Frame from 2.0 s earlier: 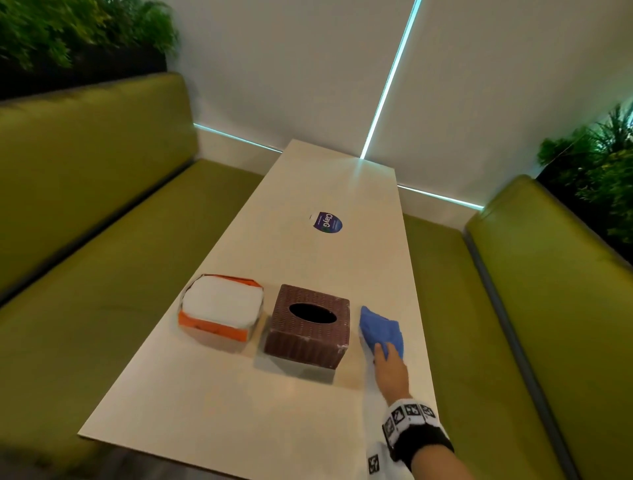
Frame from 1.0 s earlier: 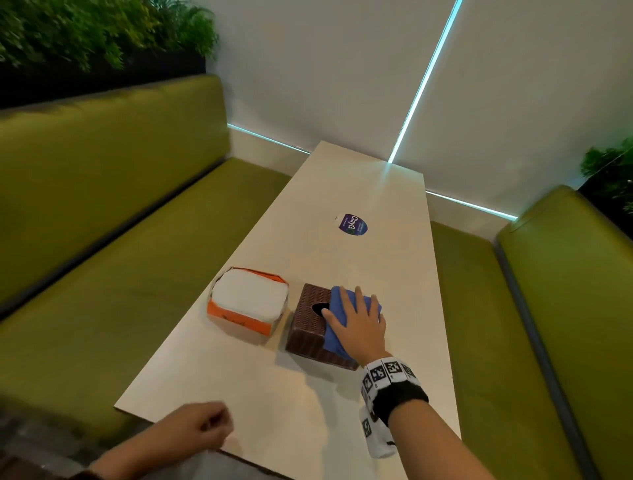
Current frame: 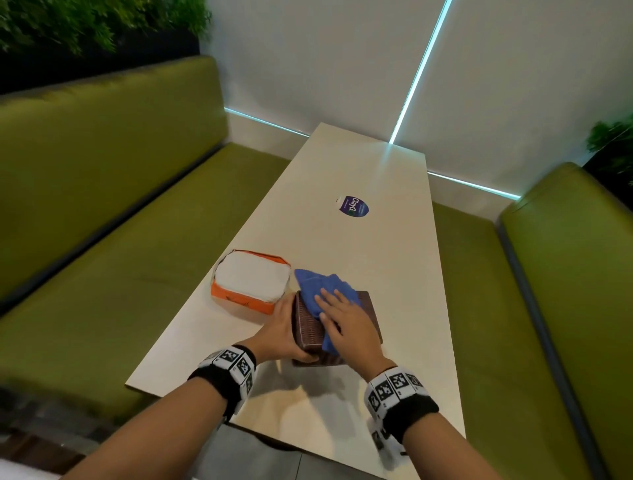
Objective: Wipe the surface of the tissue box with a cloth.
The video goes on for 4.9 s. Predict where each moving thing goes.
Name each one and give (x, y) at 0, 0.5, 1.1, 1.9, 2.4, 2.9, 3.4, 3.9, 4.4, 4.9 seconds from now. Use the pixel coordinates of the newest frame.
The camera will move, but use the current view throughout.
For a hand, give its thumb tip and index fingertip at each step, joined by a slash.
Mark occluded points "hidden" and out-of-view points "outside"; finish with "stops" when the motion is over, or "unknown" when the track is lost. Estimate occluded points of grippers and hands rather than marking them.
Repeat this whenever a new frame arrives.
blue cloth: (326, 300) (327, 302) (349, 313) (318, 311) (310, 311) (317, 310) (306, 311) (380, 346) (384, 304) (324, 305)
left hand: (321, 357)/(300, 292) (324, 359)/(307, 295) (322, 361)/(303, 295) (324, 360)/(308, 298) (322, 342)/(303, 307) (320, 359)/(307, 299) (320, 347)/(315, 298) (322, 364)/(306, 297) stops
right hand: (323, 313)/(317, 293) (322, 309)/(318, 290) (338, 305)/(338, 284) (308, 324)/(309, 297) (299, 325)/(300, 303) (305, 322)/(305, 299) (303, 322)/(296, 307) (371, 353)/(375, 330) (399, 272)/(390, 269) (312, 318)/(313, 302)

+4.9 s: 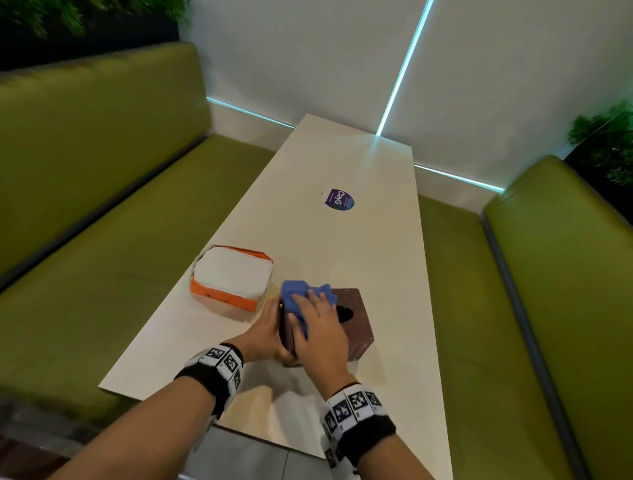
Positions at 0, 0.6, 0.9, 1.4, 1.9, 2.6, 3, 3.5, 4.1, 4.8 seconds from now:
brown woven tissue box: (327, 326) (329, 326) (325, 326) (324, 325) (332, 328) (333, 329) (331, 328) (332, 328) (334, 315) (335, 325)
blue cloth: (306, 301) (307, 299) (346, 308) (346, 294) (303, 308) (377, 318) (372, 307) (350, 287) (390, 323) (302, 298)
left hand: (303, 357)/(290, 294) (305, 357)/(289, 299) (305, 362)/(290, 292) (307, 361)/(293, 292) (303, 357)/(293, 303) (311, 363)/(296, 294) (310, 364)/(293, 295) (314, 367)/(295, 296) (321, 339)/(297, 283) (308, 341)/(304, 297)
right hand: (294, 315)/(295, 298) (295, 311)/(295, 301) (347, 328)/(343, 317) (339, 295)/(334, 284) (285, 319)/(293, 299) (382, 327)/(376, 309) (375, 315)/(367, 308) (353, 289)/(351, 296) (386, 298)/(379, 300) (286, 307)/(291, 279)

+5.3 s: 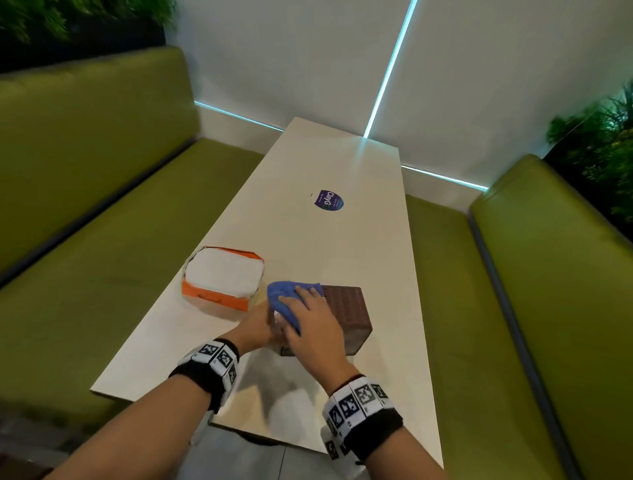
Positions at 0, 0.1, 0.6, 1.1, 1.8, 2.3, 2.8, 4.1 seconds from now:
brown woven tissue box: (325, 320) (326, 320) (322, 299) (319, 308) (302, 284) (325, 293) (310, 302) (314, 310)
blue cloth: (291, 300) (300, 295) (349, 272) (358, 289) (367, 330) (366, 343) (387, 290) (318, 267)
left hand: (301, 340)/(302, 299) (304, 341)/(298, 297) (321, 320)/(303, 270) (317, 331)/(297, 280) (284, 298)/(265, 274) (284, 307)/(273, 265) (315, 311)/(291, 259) (326, 316)/(312, 267)
right hand: (283, 314)/(286, 295) (295, 309)/(296, 292) (346, 272)/(339, 264) (354, 278)/(345, 279) (368, 301)/(364, 297) (344, 311)/(340, 293) (375, 265)/(383, 250) (317, 277)/(309, 267)

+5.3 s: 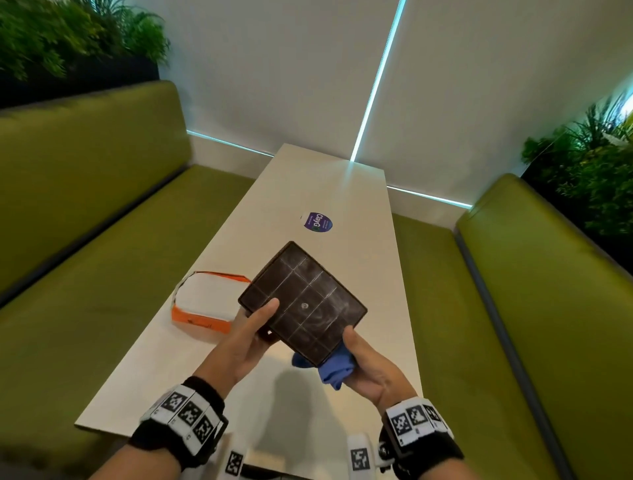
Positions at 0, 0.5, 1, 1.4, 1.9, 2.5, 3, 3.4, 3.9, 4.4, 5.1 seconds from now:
brown woven tissue box: (303, 304) (309, 325) (328, 317) (324, 316) (317, 315) (307, 315) (304, 320) (305, 312) (303, 332) (304, 323) (305, 326)
blue cloth: (331, 366) (365, 363) (312, 297) (299, 286) (288, 288) (350, 309) (373, 315) (332, 368) (354, 348) (320, 309) (334, 300)
left hand: (283, 303)/(281, 288) (285, 331)/(282, 279) (321, 333)/(309, 289) (314, 332)/(300, 288) (300, 320)/(289, 291) (311, 330)/(280, 275) (285, 336)/(263, 285) (281, 322)/(278, 304) (293, 335)/(286, 280) (318, 320)/(298, 285) (315, 334)/(283, 279)
right hand: (339, 331)/(320, 322) (341, 349)/(342, 308) (303, 291)/(298, 269) (290, 294)/(291, 280) (282, 298)/(280, 285) (339, 290)/(333, 286) (375, 287)/(365, 289) (336, 331)/(323, 311) (328, 348)/(334, 297) (317, 288)/(306, 277) (324, 282)/(321, 273)

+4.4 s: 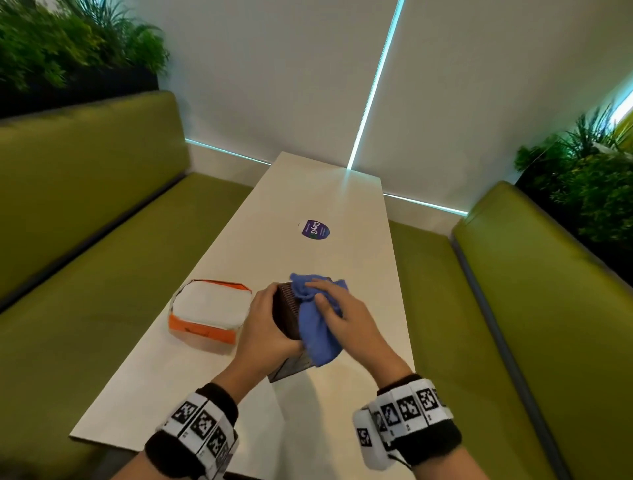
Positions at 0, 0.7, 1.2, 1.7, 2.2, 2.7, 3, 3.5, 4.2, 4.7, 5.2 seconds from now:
brown woven tissue box: (302, 331) (302, 334) (301, 340) (305, 341) (299, 323) (300, 309) (301, 293) (323, 327) (303, 360) (299, 352) (305, 351)
blue cloth: (318, 317) (331, 307) (346, 322) (340, 312) (347, 325) (356, 317) (335, 334) (369, 359) (348, 377) (330, 346) (320, 363)
left hand: (315, 328)/(296, 293) (312, 341)/(280, 287) (287, 334)/(276, 290) (284, 320)/(290, 296) (280, 300)/(285, 287) (273, 289)/(283, 289) (267, 287)/(282, 287) (300, 345)/(266, 314) (282, 401)/(268, 321) (286, 386)/(271, 313) (288, 384)/(275, 317)
right hand: (314, 296)/(304, 284) (321, 289)/(318, 280) (344, 300)/(337, 291) (342, 293)/(334, 270) (347, 296)/(336, 277) (367, 295)/(373, 280) (344, 315)/(363, 292) (359, 334)/(348, 328) (342, 355)/(338, 352) (318, 345)/(326, 325) (306, 374)/(308, 354)

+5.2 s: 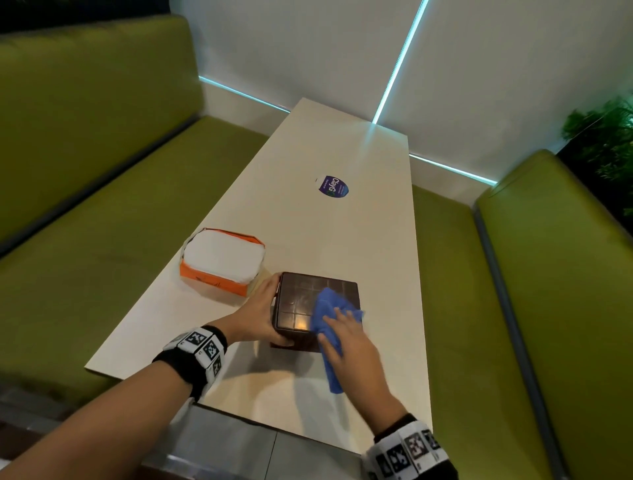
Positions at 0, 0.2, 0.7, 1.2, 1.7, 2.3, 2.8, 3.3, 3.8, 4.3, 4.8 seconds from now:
blue cloth: (332, 325) (293, 309) (342, 295) (343, 295) (328, 290) (341, 307) (344, 295) (340, 287) (381, 330) (382, 352) (382, 352)
left hand: (297, 341)/(288, 274) (293, 334)/(287, 279) (295, 340)/(283, 274) (293, 340)/(282, 273) (291, 339)/(280, 274) (291, 339)/(281, 272) (290, 342)/(278, 271) (287, 343)/(279, 276) (283, 340)/(278, 268) (283, 323)/(285, 268) (289, 331)/(289, 266)
right hand: (317, 334)/(320, 314) (284, 316)/(283, 299) (334, 298)/(335, 286) (343, 291)/(337, 286) (318, 294)/(318, 289) (334, 307)/(337, 292) (343, 288)/(341, 279) (334, 283)/(330, 277) (372, 324)/(373, 322) (337, 336)/(346, 263) (340, 337)/(339, 260)

